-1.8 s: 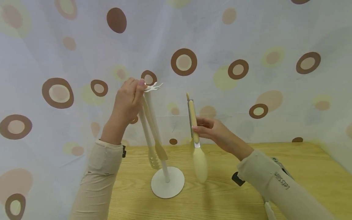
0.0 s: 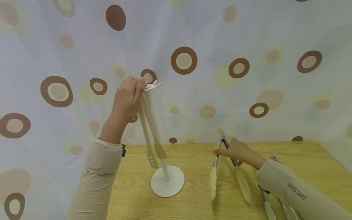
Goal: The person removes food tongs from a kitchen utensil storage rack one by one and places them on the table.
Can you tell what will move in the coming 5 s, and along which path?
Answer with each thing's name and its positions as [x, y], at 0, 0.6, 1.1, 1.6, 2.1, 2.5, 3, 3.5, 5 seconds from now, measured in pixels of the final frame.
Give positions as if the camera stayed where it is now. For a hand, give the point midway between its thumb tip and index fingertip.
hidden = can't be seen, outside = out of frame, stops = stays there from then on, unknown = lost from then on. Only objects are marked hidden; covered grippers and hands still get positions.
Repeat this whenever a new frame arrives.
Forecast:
yellow-tipped metal tongs: [226, 164] [230, 175] [231, 177] [229, 180] [229, 182] stops
right hand: [225, 147] [224, 161] [224, 166] [221, 168] [221, 170] unknown

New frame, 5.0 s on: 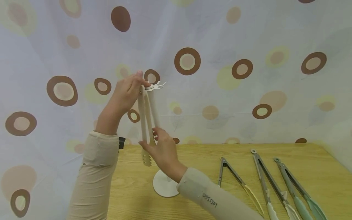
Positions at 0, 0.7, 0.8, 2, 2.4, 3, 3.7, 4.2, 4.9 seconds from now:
beige plastic slotted tongs: [147, 125] [145, 128] [144, 129] [139, 135] [144, 135] [165, 131] [187, 146] [192, 158] [199, 173]
right hand: [151, 134] [149, 137] [149, 137] [142, 143] [147, 144] [166, 140] [189, 142] [194, 152] [199, 172]

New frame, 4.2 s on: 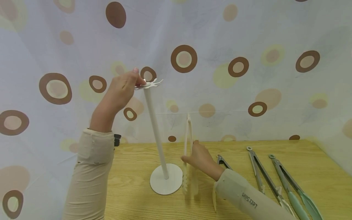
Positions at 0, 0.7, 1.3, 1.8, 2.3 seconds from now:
beige plastic slotted tongs: [189, 155] [195, 170] [198, 177] stops
right hand: [191, 150] [196, 169] [196, 173] stops

